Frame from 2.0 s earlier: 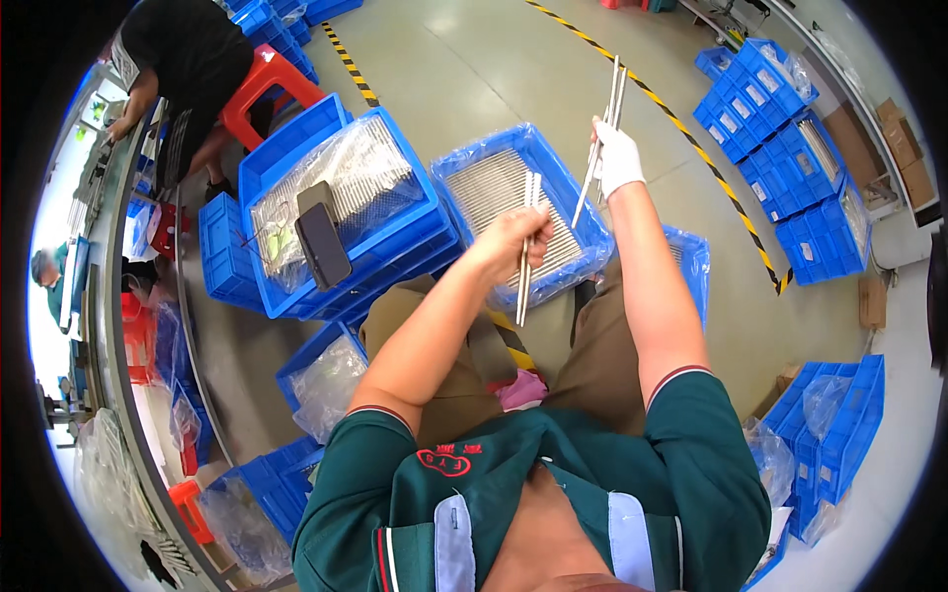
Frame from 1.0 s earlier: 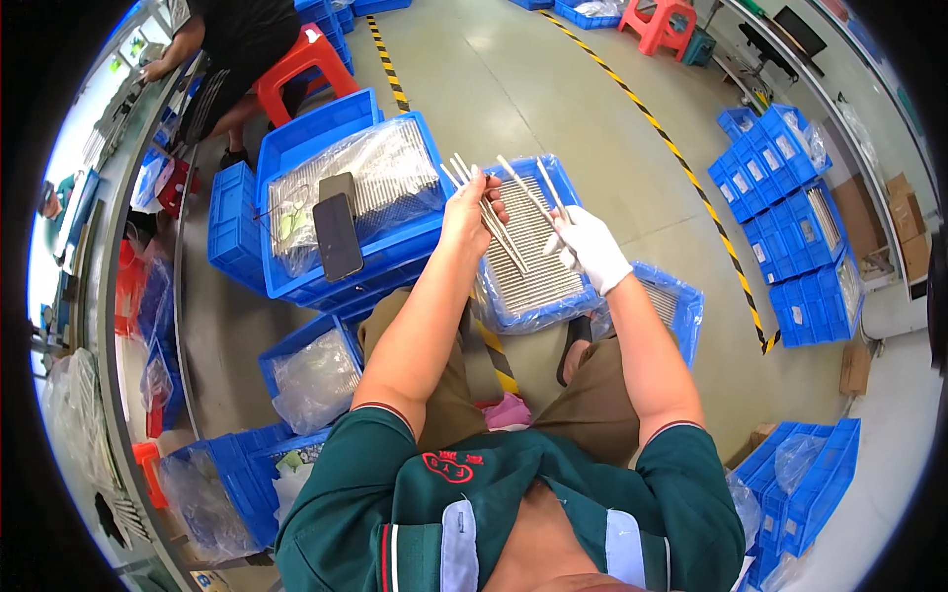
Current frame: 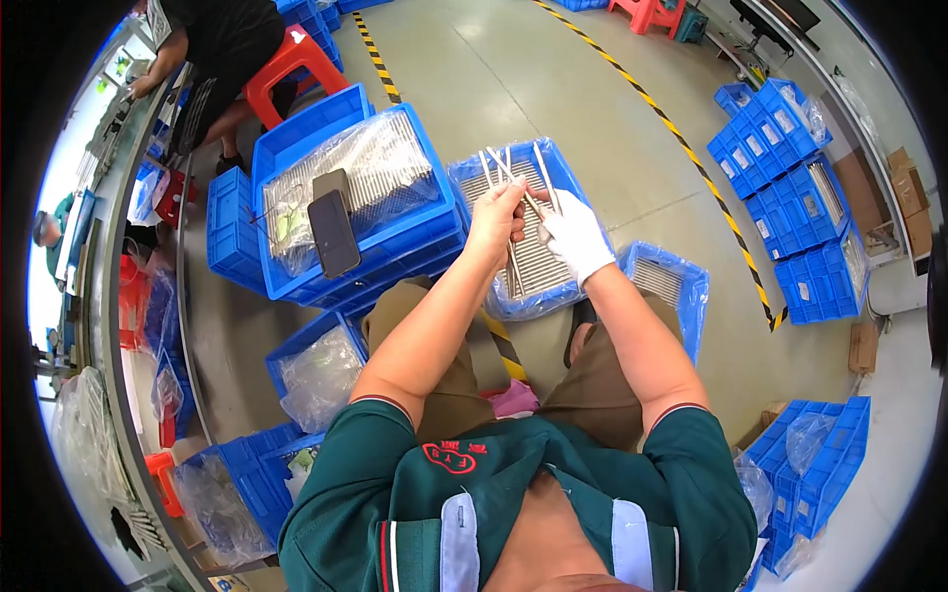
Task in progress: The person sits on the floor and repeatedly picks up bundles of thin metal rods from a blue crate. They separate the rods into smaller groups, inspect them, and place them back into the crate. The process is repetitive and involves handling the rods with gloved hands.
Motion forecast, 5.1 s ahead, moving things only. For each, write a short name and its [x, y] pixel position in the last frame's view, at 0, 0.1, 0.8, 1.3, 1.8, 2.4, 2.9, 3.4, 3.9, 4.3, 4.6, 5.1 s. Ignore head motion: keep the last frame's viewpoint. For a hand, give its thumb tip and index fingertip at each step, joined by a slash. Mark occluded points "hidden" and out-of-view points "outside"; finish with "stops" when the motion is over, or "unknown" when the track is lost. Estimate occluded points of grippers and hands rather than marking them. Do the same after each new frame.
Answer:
bundle of thin metal rods: [507, 225] [506, 223] [511, 230] [508, 226] [549, 277] [522, 239] [475, 202] [517, 224] [510, 225] [516, 228] [495, 209] [508, 215]
thin metal rod: [551, 192] [550, 190] [550, 187] [554, 177] [637, 159] [546, 184] [528, 200] [536, 199] [531, 197] [528, 196] [518, 196] [516, 178]
left hand: [521, 181]/[530, 196] [519, 179]/[529, 195] [527, 187]/[538, 199] [523, 189]/[534, 202] [577, 250]/[571, 270] [529, 194]/[541, 213] [458, 151]/[476, 165] [525, 177]/[540, 189] [525, 185]/[533, 200] [525, 189]/[534, 205] [500, 165]/[514, 181] [514, 170]/[527, 185]
right hand: [543, 210]/[536, 196] [542, 209]/[536, 194] [535, 198]/[530, 187] [549, 188]/[546, 187] [625, 138]/[619, 155] [533, 186]/[537, 203] [546, 221]/[530, 202] [545, 211]/[538, 184] [544, 215]/[540, 186] [537, 205]/[534, 185] [539, 205]/[532, 210] [527, 218]/[531, 226]

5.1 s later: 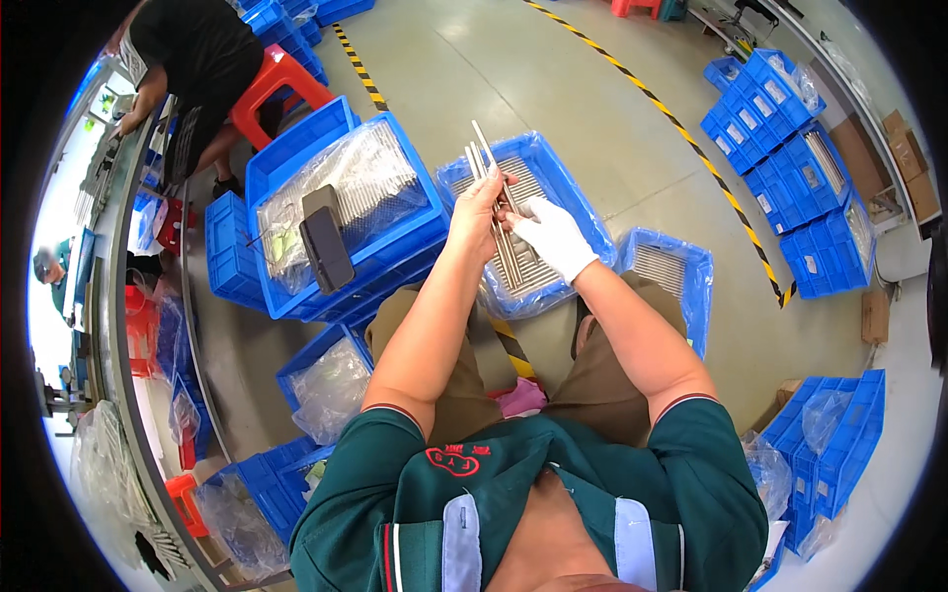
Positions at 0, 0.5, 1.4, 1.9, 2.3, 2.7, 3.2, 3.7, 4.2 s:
bundle of thin metal rods: [495, 216] [494, 215] [496, 219] [482, 228] [484, 234] [482, 234] [478, 216] stops
thin metal rod: [499, 178] [496, 176] [497, 166] [494, 195] [495, 209] [493, 210] [502, 227] [508, 232] [513, 233]
left hand: [496, 170]/[511, 183] [486, 166]/[509, 174] [477, 164]/[509, 177] [474, 166]/[506, 190] [490, 180]/[506, 204] [485, 176]/[501, 209] [452, 161]/[483, 213] [467, 163]/[490, 217] [467, 156]/[490, 211]
right hand: [514, 218]/[519, 225] [524, 204]/[514, 217] [520, 199]/[510, 207] [535, 217]/[540, 211] [538, 225]/[542, 216] [535, 228]/[538, 221] [521, 239]/[520, 257] [520, 241]/[524, 258] [522, 234]/[516, 251]

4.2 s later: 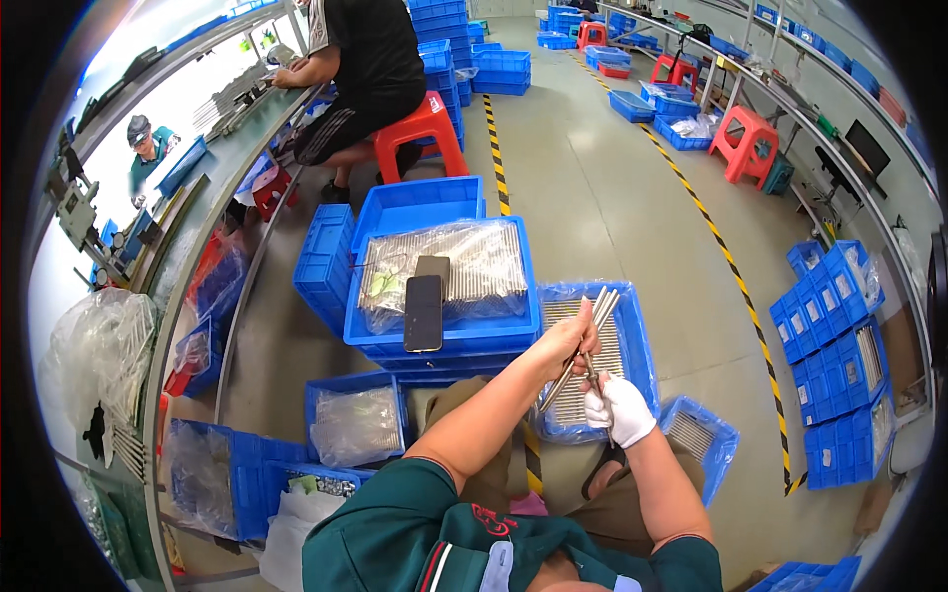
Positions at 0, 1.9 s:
bundle of thin metal rods: [578, 349] [574, 305]
thin metal rod: [592, 373] [582, 341]
left hand: [583, 296]/[582, 348] [580, 268]/[579, 300]
right hand: [598, 376]/[587, 388] [585, 345]/[580, 353]

